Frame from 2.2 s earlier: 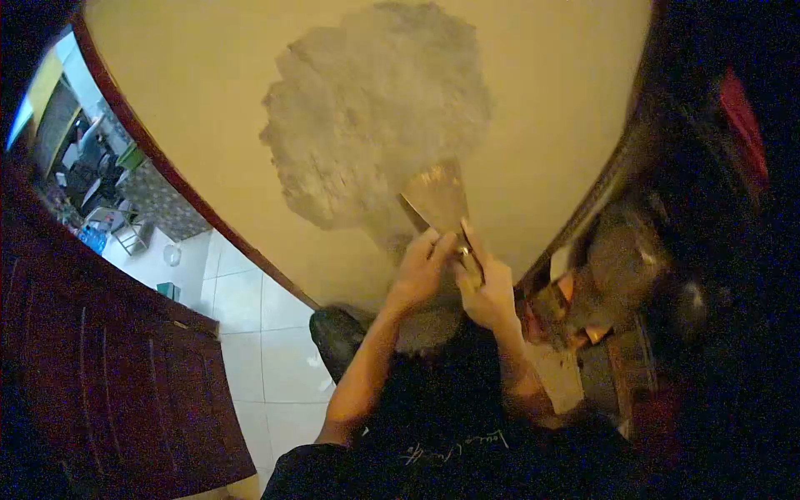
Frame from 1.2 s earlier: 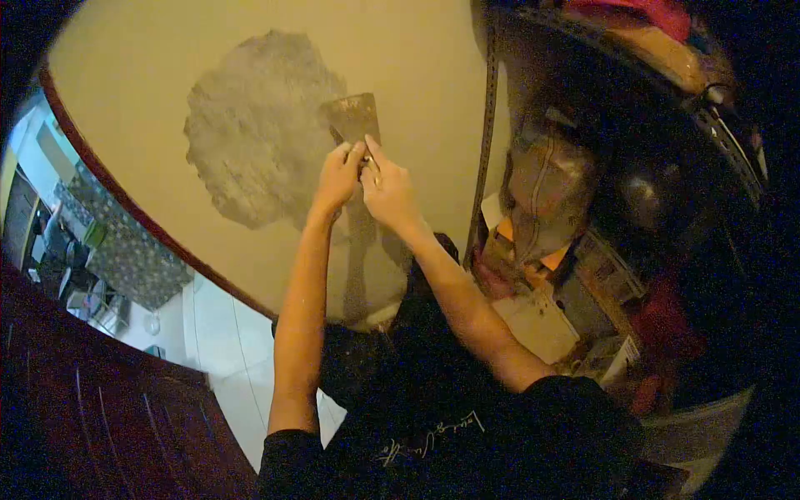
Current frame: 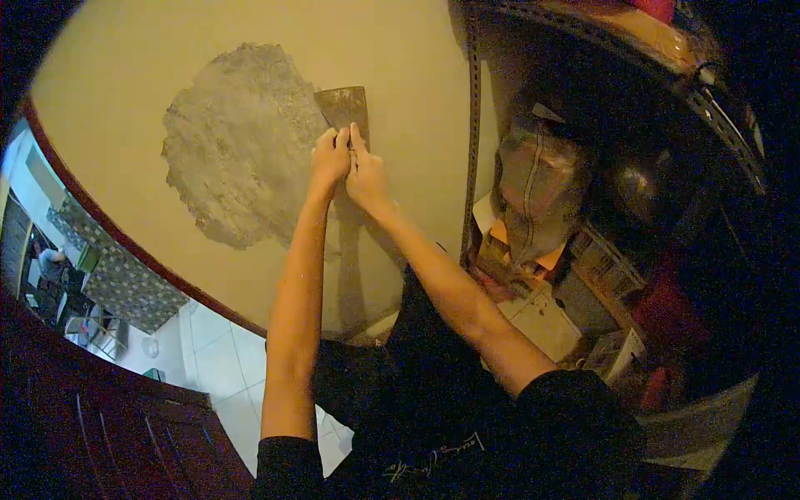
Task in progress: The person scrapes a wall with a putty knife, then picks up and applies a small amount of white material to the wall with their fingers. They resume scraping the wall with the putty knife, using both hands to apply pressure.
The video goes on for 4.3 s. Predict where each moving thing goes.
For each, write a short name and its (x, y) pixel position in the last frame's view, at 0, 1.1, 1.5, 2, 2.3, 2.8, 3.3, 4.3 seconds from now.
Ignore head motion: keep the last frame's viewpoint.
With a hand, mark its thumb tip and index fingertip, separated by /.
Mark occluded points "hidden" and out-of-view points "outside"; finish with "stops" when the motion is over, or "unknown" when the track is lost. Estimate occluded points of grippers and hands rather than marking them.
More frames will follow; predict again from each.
metal putty knife with wooden handle: (344, 115) (339, 105) (336, 95) (336, 97) (338, 100) (341, 112) (342, 116) (338, 102)
left hand: (343, 127)/(340, 138) (340, 115)/(338, 126) (339, 107)/(340, 121) (338, 109)/(338, 120) (338, 113)/(339, 127) (325, 100)/(326, 114) (326, 100)/(322, 114) (322, 86)/(318, 99)
right hand: (348, 155)/(357, 124) (345, 144)/(354, 109) (343, 146)/(351, 105) (346, 150)/(353, 110) (347, 151)/(352, 114) (347, 149)/(350, 117) (343, 149)/(342, 117) (339, 134)/(339, 108)

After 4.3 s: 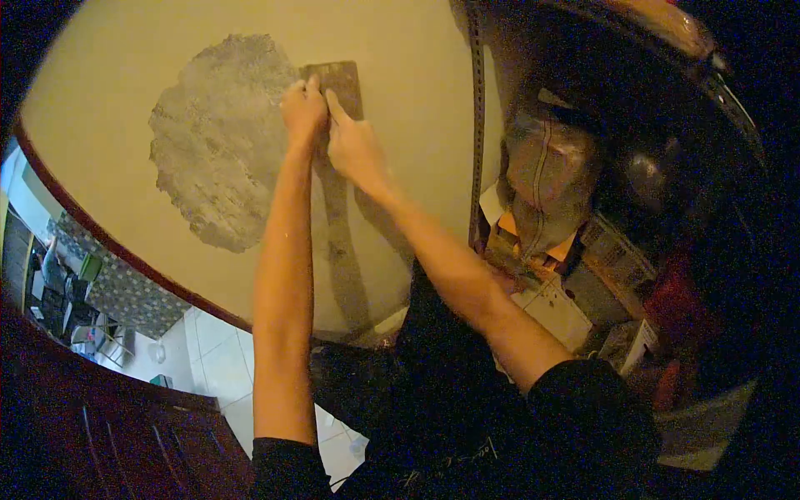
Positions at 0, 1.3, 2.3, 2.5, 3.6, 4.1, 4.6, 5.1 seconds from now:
metal putty knife with wooden handle: (334, 91) (312, 62) (303, 66) (299, 45) (319, 95) (346, 247) (370, 246) (372, 243)
left hand: (316, 75)/(312, 90) (301, 64)/(307, 87) (282, 69)/(294, 84) (282, 73)/(287, 88) (283, 166)/(297, 170) (332, 247)/(338, 258) (305, 271)/(291, 273) outside
right hand: (335, 124)/(334, 97) (312, 91)/(311, 61) (301, 91)/(303, 64) (293, 75)/(295, 49) (322, 127)/(325, 96) (362, 274)/(366, 257) (383, 262)/(384, 277) (388, 258)/(387, 274)

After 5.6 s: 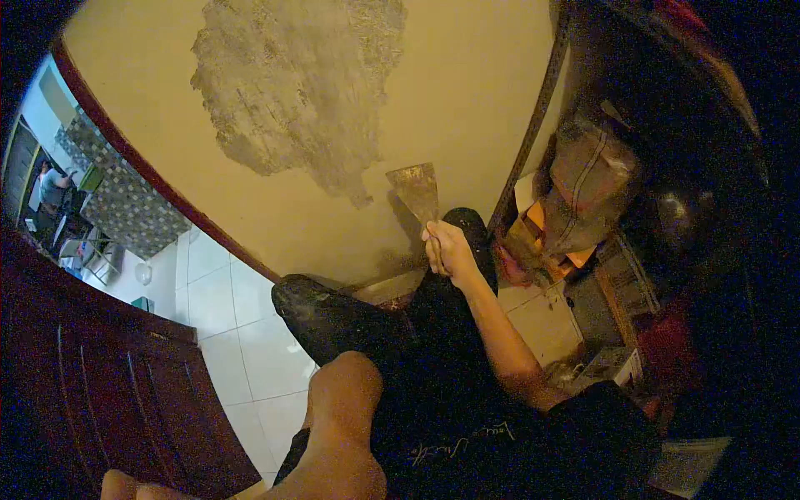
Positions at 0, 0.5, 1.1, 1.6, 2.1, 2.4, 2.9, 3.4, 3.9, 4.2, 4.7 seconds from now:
metal putty knife with wooden handle: (419, 201) (418, 203) (409, 184) (395, 168) (396, 153) (389, 161) (380, 173) (390, 170) (362, 160) (359, 148) (350, 142)
left hand: outside (201, 355)/(216, 308) (404, 177)/(398, 186) (390, 155)/(383, 160) (390, 138)/(382, 147) (383, 145)/(377, 153) (373, 167)/(365, 173) (382, 210)/(376, 196) (356, 216)/(343, 192) (334, 185)/(327, 170) (320, 167)/(301, 174)
right hand: (432, 223)/(428, 239) (431, 223)/(425, 239) (416, 203)/(410, 214) (390, 181)/(380, 192) (385, 174)/(374, 176) (376, 191)/(375, 187) (371, 209)/(367, 210) (377, 203)/(374, 197) (347, 179)/(342, 199) (335, 157)/(331, 182) (322, 148)/(320, 174)

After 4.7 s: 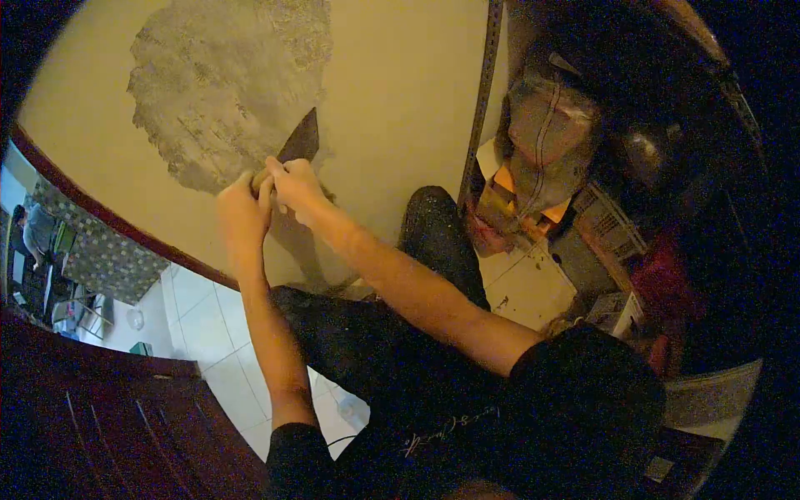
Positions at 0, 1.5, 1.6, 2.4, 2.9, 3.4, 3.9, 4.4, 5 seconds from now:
metal putty knife with wooden handle: (296, 146) (304, 135) (304, 134) (309, 128) (311, 126) (325, 126) (327, 126) (316, 132) (338, 137)
left hand: (271, 177)/(254, 189) (288, 165)/(274, 180) (289, 163)/(274, 178) (296, 161)/(280, 178) (300, 160)/(281, 178) (313, 163)/(295, 179) (313, 163)/(294, 177) (311, 169)/(293, 188) (336, 183)/(325, 192)
right hand: (271, 158)/(273, 184) (314, 129)/(295, 149) (310, 129)/(293, 149) (316, 123)/(296, 142) (316, 125)/(300, 141) (336, 124)/(312, 140) (338, 123)/(310, 143) (320, 133)/(305, 151) (334, 139)/(327, 156)

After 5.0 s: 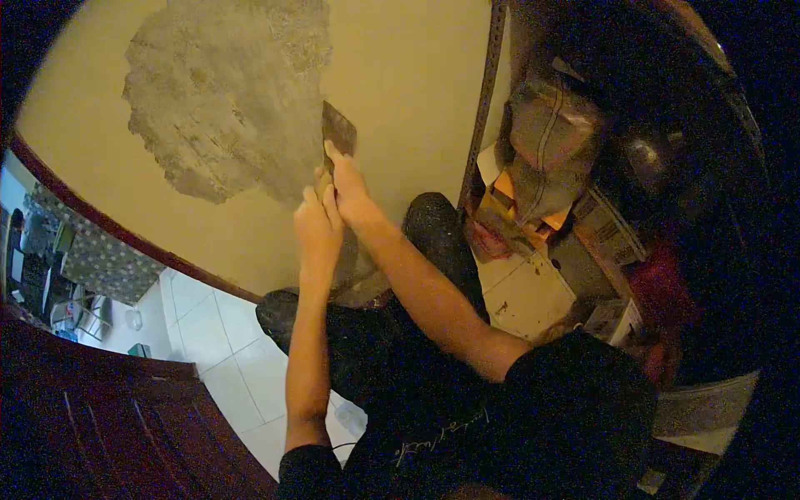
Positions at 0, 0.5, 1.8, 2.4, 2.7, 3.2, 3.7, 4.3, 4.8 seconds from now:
metal putty knife with wooden handle: (335, 141) (346, 144) (347, 134) (346, 136) (346, 124) stops
left hand: (332, 188)/(321, 197) (353, 195)/(342, 192) (357, 188)/(344, 173) (361, 193)/(349, 182) (355, 179)/(340, 163) (357, 181)/(344, 168) (358, 177)/(346, 163) (362, 189)/(348, 176) (364, 178)/(349, 167)
right hand: (331, 143)/(323, 160) (345, 159)/(345, 172) (337, 163)/(342, 149) (339, 173)/(343, 154) (337, 159)/(340, 133) (339, 157)/(338, 139) (335, 156)/(339, 138) (340, 167)/(340, 145) (339, 157)/(342, 136)

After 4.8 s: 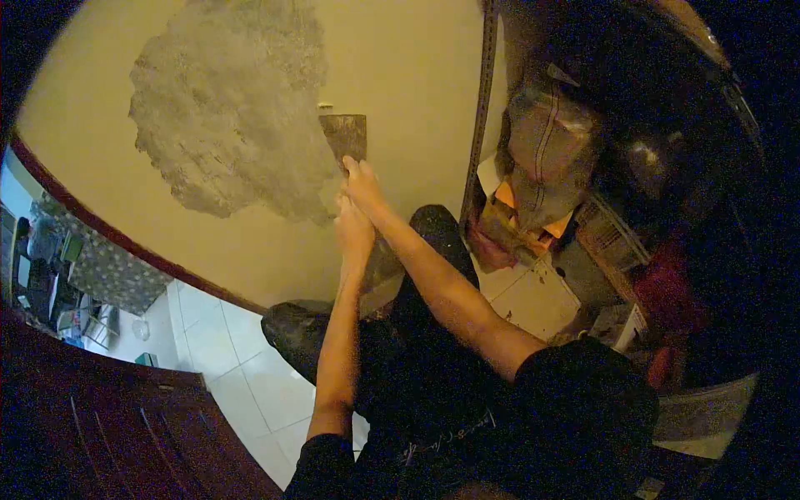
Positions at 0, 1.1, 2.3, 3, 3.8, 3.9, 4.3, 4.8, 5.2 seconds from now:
metal putty knife with wooden handle: (346, 146) (347, 135) (348, 139) (348, 139) (348, 136) (348, 127) (356, 108) (362, 207) (328, 213)
left hand: (363, 194)/(349, 184) (360, 190)/(347, 173) (364, 188)/(352, 179) (360, 193)/(351, 185) (362, 188)/(353, 179) (360, 176)/(351, 167) (360, 163)/(353, 160) (371, 249)/(372, 246) (305, 242)/(310, 237)
right hand: (340, 173)/(342, 153) (337, 174)/(342, 147) (340, 164)/(343, 147) (343, 154)/(348, 149) (346, 144)/(348, 153) (344, 129)/(348, 141) (342, 143)/(348, 120) (360, 231)/(359, 248) (346, 230)/(353, 248)

